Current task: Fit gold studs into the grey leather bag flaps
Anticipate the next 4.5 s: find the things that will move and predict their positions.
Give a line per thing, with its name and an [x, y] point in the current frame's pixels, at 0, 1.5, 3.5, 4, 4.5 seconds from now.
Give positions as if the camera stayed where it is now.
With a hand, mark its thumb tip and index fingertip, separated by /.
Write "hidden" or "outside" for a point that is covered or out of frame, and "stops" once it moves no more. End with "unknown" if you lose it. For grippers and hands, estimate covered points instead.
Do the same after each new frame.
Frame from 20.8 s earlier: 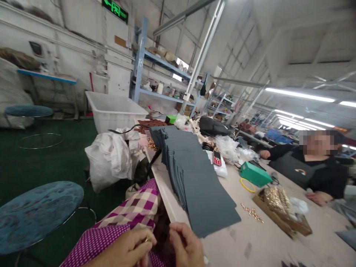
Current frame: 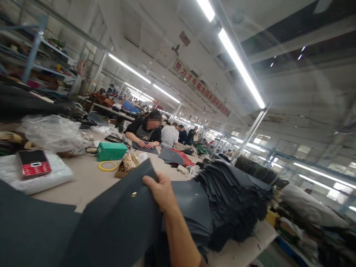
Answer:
grey leather bag flap: [120, 222] [181, 213] [156, 214] [156, 214] hidden
grey leather bag flap: [32, 230] [32, 230] [32, 230] [32, 230] outside
gold stud: [134, 194] [169, 209] [169, 209] hidden hidden
right hand: [142, 179]/[141, 178] [156, 210]/[161, 195] unknown

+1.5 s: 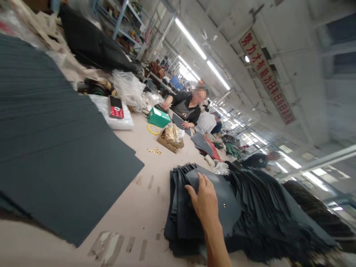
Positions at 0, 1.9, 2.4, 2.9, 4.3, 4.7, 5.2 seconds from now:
grey leather bag flap: [218, 203] [204, 184] stops
grey leather bag flap: [83, 182] [83, 182] [83, 182] [89, 189] hidden [48, 238] [48, 238]

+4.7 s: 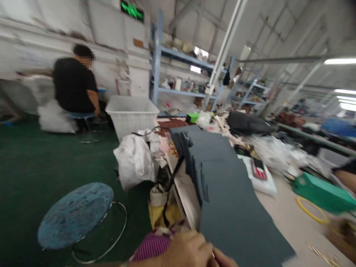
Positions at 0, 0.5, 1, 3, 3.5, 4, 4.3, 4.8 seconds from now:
grey leather bag flap: [242, 237] [242, 237] [242, 237] outside outside outside outside outside
gold stud: [213, 256] [217, 257] [194, 233] hidden hidden hidden hidden hidden
left hand: [204, 258]/[207, 258] [213, 261]/[214, 266] [209, 241]/[205, 237] unknown

